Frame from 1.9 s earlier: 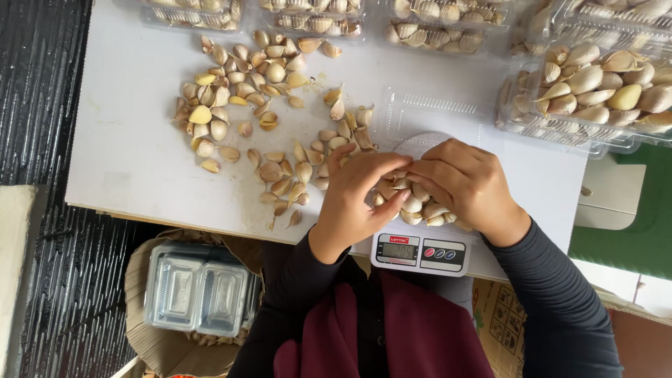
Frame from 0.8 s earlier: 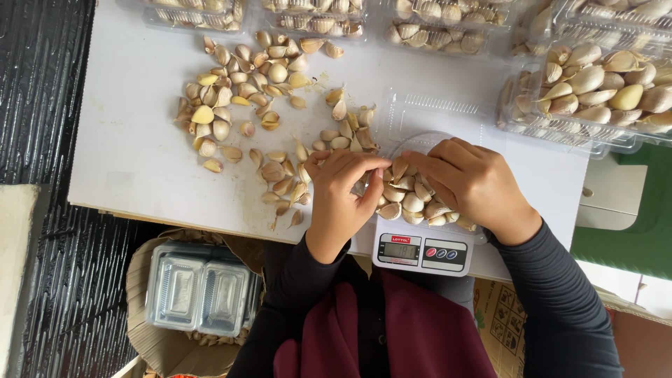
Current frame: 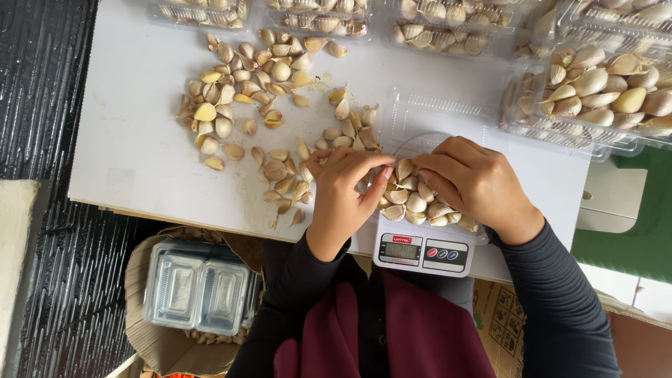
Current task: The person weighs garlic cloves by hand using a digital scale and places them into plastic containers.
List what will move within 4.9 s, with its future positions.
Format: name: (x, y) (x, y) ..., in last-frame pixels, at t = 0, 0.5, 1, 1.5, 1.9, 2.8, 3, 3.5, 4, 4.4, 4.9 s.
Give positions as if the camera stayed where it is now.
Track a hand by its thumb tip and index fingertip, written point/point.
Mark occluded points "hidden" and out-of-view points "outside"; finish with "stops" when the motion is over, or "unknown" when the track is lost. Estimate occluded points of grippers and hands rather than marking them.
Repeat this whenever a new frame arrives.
handful of garlic cloves: hidden hidden (485, 163) (478, 195) (472, 186) (489, 169) (482, 178) (515, 168) hidden hidden hidden
single pale garlic clove: hidden hidden hidden hidden hidden hidden hidden hidden hidden (469, 78) (449, 85)
left hand: (389, 168)/(395, 160) (387, 167)/(392, 163) (407, 187)/(406, 182) (432, 204)/(426, 205) (407, 187)/(398, 189) (473, 220)/(468, 193) (467, 210)/(461, 200) (433, 179)/(434, 177) (419, 179)/(411, 172) (434, 172)/(436, 151) (435, 88)/(444, 77)
right hand: (422, 167)/(421, 163) (424, 170)/(420, 167) (469, 163)/(457, 163) (447, 199)/(450, 216) (463, 173)/(450, 171) (572, 176)/(487, 132) (534, 200)/(476, 149) (506, 176)/(498, 138) (475, 158)/(472, 144) (482, 144)/(466, 131) (505, 145)/(489, 137)

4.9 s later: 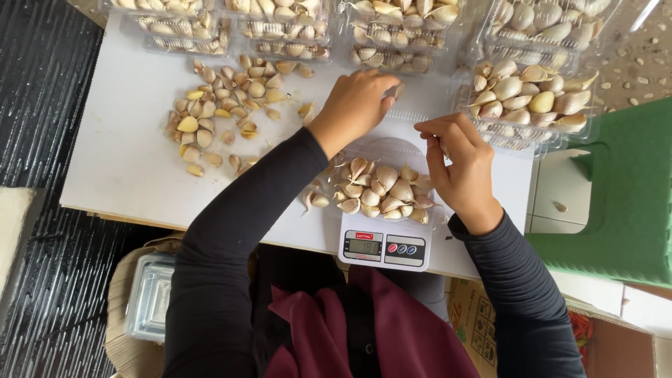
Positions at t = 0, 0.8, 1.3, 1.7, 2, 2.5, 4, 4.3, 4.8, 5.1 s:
handful of garlic cloves: hidden hidden (456, 168) (452, 160) (450, 156) (446, 148) hidden hidden hidden hidden
left hand: (388, 97)/(396, 88) (400, 68)/(400, 86) (406, 178)/(414, 175) (397, 172)/(401, 174) (395, 175)/(401, 172) (401, 191)/(410, 180) (403, 186)/(407, 180) (393, 185)/(397, 185) (387, 162)/(393, 164) (390, 154)/(394, 153)
right hand: (436, 136)/(420, 128) (438, 137)/(419, 135) (445, 140)/(424, 140) (447, 140)/(426, 139) (445, 141)/(424, 138) (452, 148)/(425, 135) (397, 188)/(411, 178) (414, 160)/(415, 163) (416, 146)/(418, 155) (415, 150)/(417, 157)

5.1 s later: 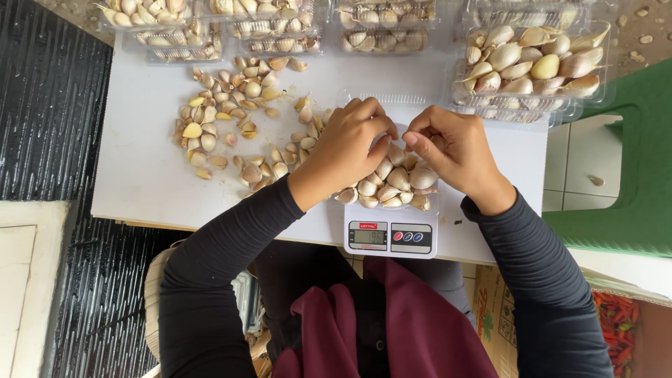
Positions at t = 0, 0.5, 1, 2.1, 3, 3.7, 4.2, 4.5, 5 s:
left hand: (386, 140)/(389, 138) (393, 166)/(396, 154) (393, 152)/(401, 152) (422, 199)/(420, 196) (380, 160)/(374, 138) (394, 172)/(391, 139) (393, 174)/(401, 163) (393, 172)/(400, 154) (401, 169)/(394, 152)
right hand: (405, 133)/(410, 140) (407, 129)/(410, 136) (408, 127)/(412, 134) (406, 128)/(409, 134) (396, 160)/(381, 149) (402, 139)/(396, 144) (406, 135)/(400, 140) stops

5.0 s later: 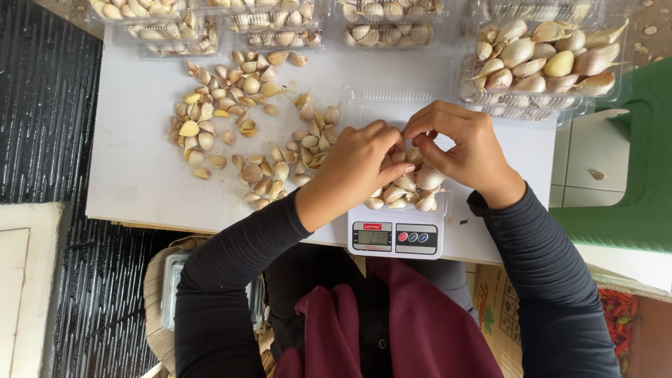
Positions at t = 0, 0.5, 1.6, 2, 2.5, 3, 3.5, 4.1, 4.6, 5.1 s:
clear clamshell container filled with garlic: (396, 183) (396, 183) (380, 182) (365, 187) (372, 185) (362, 146) (373, 86) (375, 84) (372, 77) (360, 82)
left hand: (407, 169)/(399, 152) (403, 151)/(390, 136) (327, 148)/(316, 111) (317, 191)/(337, 181) (350, 217)/(329, 170) (330, 144)/(320, 114) (335, 82)/(324, 71) (344, 95)/(327, 73) (339, 100)/(318, 55) (316, 120)/(315, 81)
right hand: (413, 133)/(406, 139) (432, 118)/(425, 122) (430, 144)/(442, 140) (457, 154)/(423, 128) (417, 177)/(424, 150) (413, 157)/(418, 135) (423, 119)/(436, 95) (398, 183)/(394, 133) (362, 143)/(381, 99) (354, 149)/(371, 106)

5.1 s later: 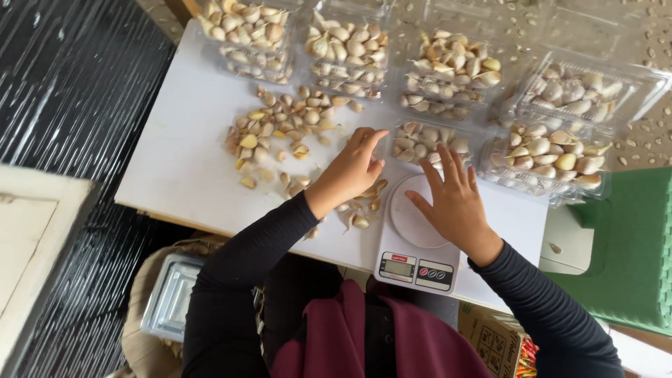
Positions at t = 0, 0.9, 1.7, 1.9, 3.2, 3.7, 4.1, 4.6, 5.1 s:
clear clamshell container filled with garlic: (432, 145) (371, 198) stops
empty clear clamshell container: (176, 299) (176, 299) (176, 299) (176, 299) (176, 299) (176, 299) (176, 299) (176, 299) (188, 313)
left hand: (378, 163)/(385, 133) (250, 340)/(230, 330) (238, 330)/(231, 326) (242, 326)/(235, 323) (237, 328)/(227, 326) (228, 329)/(224, 328) (228, 325)/(226, 328) (217, 325)/(218, 325) (215, 324)/(212, 325)
right hand: (406, 193)/(424, 162) (234, 344)/(218, 329) (238, 316)/(234, 317) (242, 309)/(235, 312) (237, 311)/(232, 313) (236, 318)/(229, 316) (233, 315)/(229, 316) (228, 313)/(227, 311) (207, 290)/(209, 286)

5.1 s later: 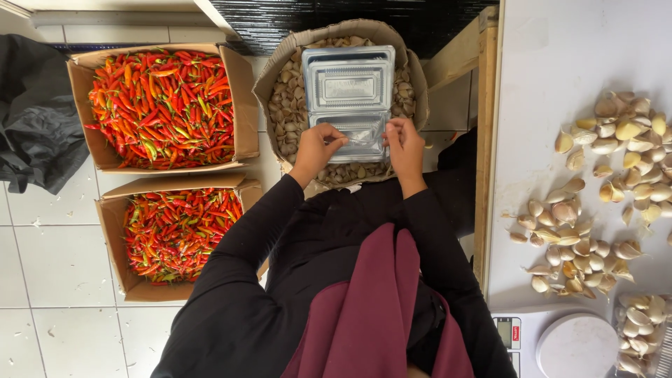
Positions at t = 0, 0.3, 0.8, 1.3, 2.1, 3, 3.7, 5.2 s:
left hand: (346, 141)/(344, 138) (352, 150)/(352, 145) (378, 156)/(376, 136) (376, 150)/(375, 135) (374, 152)/(376, 136) (376, 153)/(376, 137) (371, 147)/(370, 146) (374, 155)/(379, 145)
right hand: (390, 125)/(388, 122) (387, 131)/(391, 120) (382, 141)/(387, 124) (379, 147)/(381, 131) (378, 148)/(380, 133) (377, 150)/(378, 134) (376, 147)/(377, 135) (375, 155)/(378, 137)

